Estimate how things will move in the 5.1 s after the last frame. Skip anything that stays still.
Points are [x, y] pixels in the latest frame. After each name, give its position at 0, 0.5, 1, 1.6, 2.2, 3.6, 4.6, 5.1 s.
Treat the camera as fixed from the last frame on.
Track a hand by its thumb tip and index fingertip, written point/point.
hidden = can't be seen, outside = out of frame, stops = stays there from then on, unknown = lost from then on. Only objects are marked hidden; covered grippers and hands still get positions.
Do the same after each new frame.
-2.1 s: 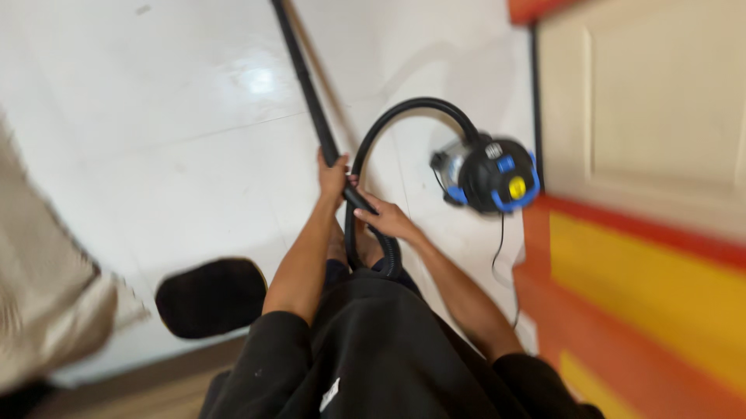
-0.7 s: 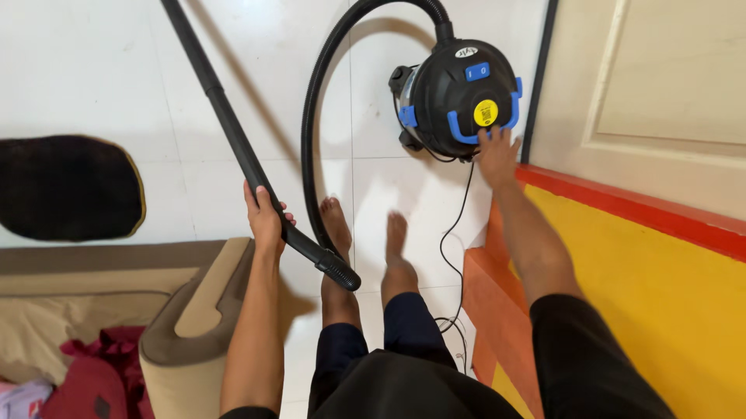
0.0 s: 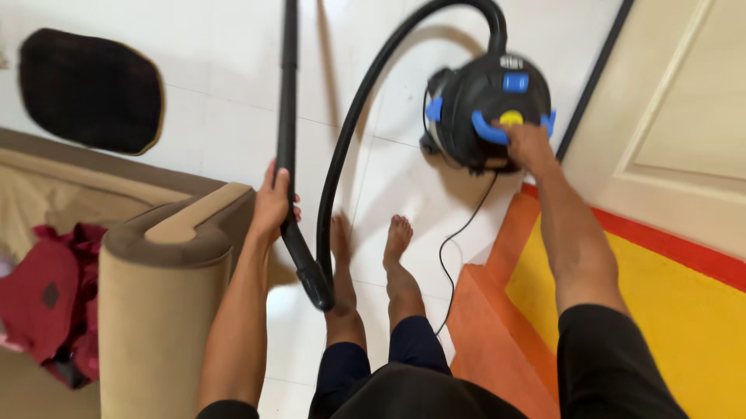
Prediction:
black and blue canister vacuum cleaner: [490, 113] [448, 206] [407, 275] [384, 313] [374, 356] outside outside outside
black vacuum wand with hose: [287, 134] [333, 201] [273, 270] [281, 339] [271, 401] outside outside outside
left hand: [285, 169]/[277, 156] [315, 257]/[312, 237] [271, 317]/[263, 295] [270, 384]/[267, 357] outside/[263, 412] outside outside outside
right hand: [512, 136]/[493, 120] [460, 234]/[451, 221] [408, 300]/[402, 291] [383, 349]/[378, 338] [369, 399]/[369, 384] outside outside outside

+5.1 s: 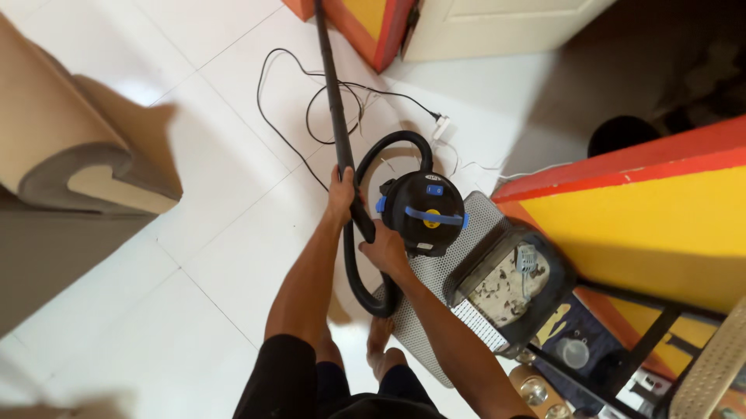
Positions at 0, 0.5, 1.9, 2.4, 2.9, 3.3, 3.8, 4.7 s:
black vacuum wand with hose: [339, 126] [316, 107] [289, 95] outside outside hidden hidden hidden
left hand: [349, 169]/[343, 164] [332, 166]/[329, 170] [341, 221]/[322, 188] [315, 131]/[304, 112] outside unknown
right hand: [361, 243]/[370, 226] [332, 230]/[343, 215] [325, 320]/[335, 295] [298, 227]/[309, 207] outside outside unknown

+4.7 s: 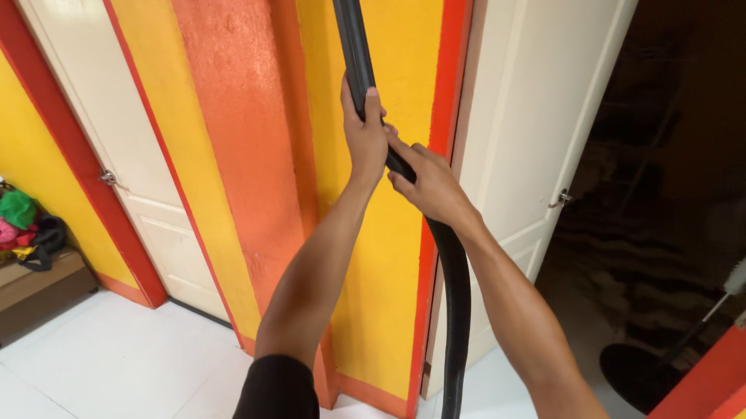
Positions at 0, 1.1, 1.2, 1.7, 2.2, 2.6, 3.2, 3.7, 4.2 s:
black vacuum wand with hose: [359, 64] [375, 123] [382, 121] [468, 91] outside outside outside [428, 248] [399, 332]
left hand: [372, 91]/[350, 70] [370, 143]/[370, 135] [405, 147]/[377, 133] [494, 119]/[464, 99] outside outside outside [484, 365]/[471, 369] outside
right hand: [392, 178]/[387, 127] [356, 268]/[387, 221] [358, 269]/[397, 223] [476, 266]/[475, 214] [692, 281]/outside outside [723, 358]/outside outside/[501, 418] outside

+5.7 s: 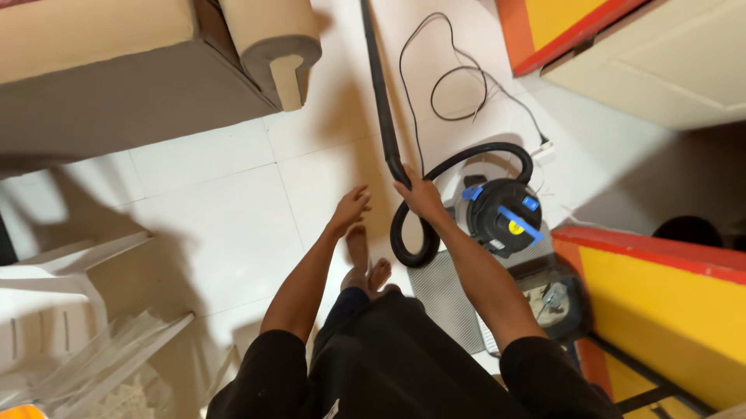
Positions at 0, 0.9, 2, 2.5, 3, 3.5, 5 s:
black vacuum wand with hose: [382, 102] [409, 218] [276, 355] [358, 333] [346, 374] [336, 389] [385, 328]
left hand: [371, 194]/[369, 185] [466, 269]/[468, 252] [355, 365]/[344, 343] outside outside outside [435, 330]/[436, 329]
right hand: [397, 184]/[405, 166] [506, 303]/[495, 271] [384, 395]/[382, 371] [432, 378]/[429, 360] [429, 393]/[422, 377] [419, 414]/[414, 400] [476, 398]/[468, 374]

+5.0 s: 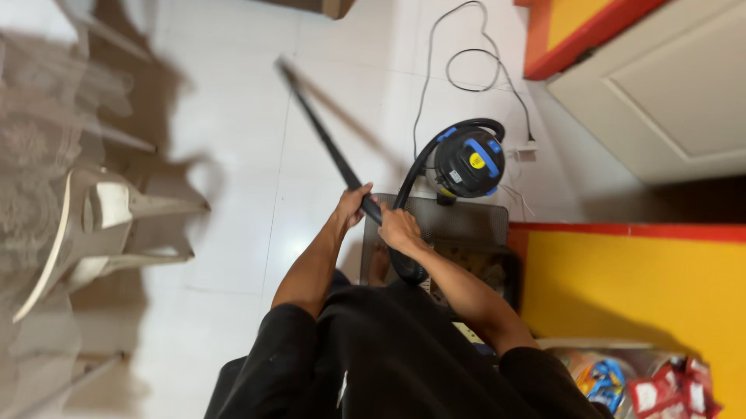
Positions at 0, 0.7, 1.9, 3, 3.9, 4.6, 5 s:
black vacuum wand with hose: [326, 140] [267, 32] outside outside [251, 5] [352, 84] [397, 121]
left hand: [370, 180]/[370, 190] [320, 95]/[319, 101] outside [190, 2]/[193, 13] [312, 61]/[316, 69] [386, 143]/[387, 150] [409, 178]/[408, 185]
right hand: [382, 228]/[383, 209] [331, 114]/[329, 95] outside outside [330, 77]/[324, 66] [395, 180]/[398, 161] [406, 218]/[413, 204]

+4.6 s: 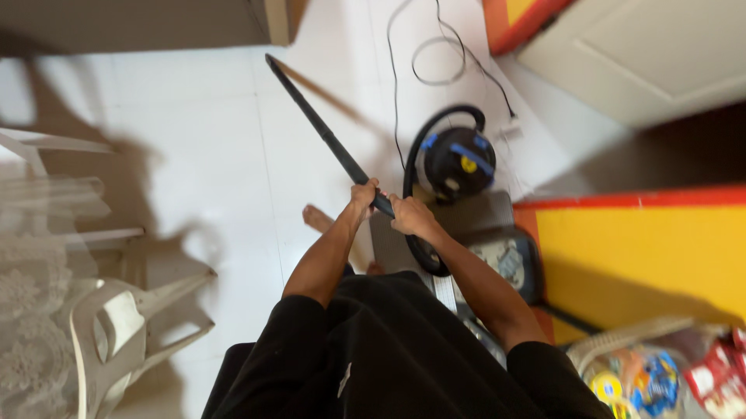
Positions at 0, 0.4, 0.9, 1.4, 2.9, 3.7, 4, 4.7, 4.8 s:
black vacuum wand with hose: [328, 136] [383, 163] [395, 189] [378, 207] [448, 260] [440, 230] [432, 249] [368, 286] [369, 278]
left hand: [376, 180]/[379, 187] [409, 211]/[410, 218] [404, 238]/[402, 245] [396, 268]/[381, 260] [396, 291]/[397, 279] [412, 256]/[409, 252] [399, 275]/[392, 273] [322, 317]/[334, 297] [323, 312]/[338, 290]
right hand: [397, 222]/[395, 202] [419, 259]/[422, 242] [399, 291]/[409, 273] [386, 324]/[399, 298] [344, 298]/[356, 301] [363, 268]/[374, 273] [346, 286]/[352, 290] [260, 326]/[276, 325] [262, 323]/[280, 323]

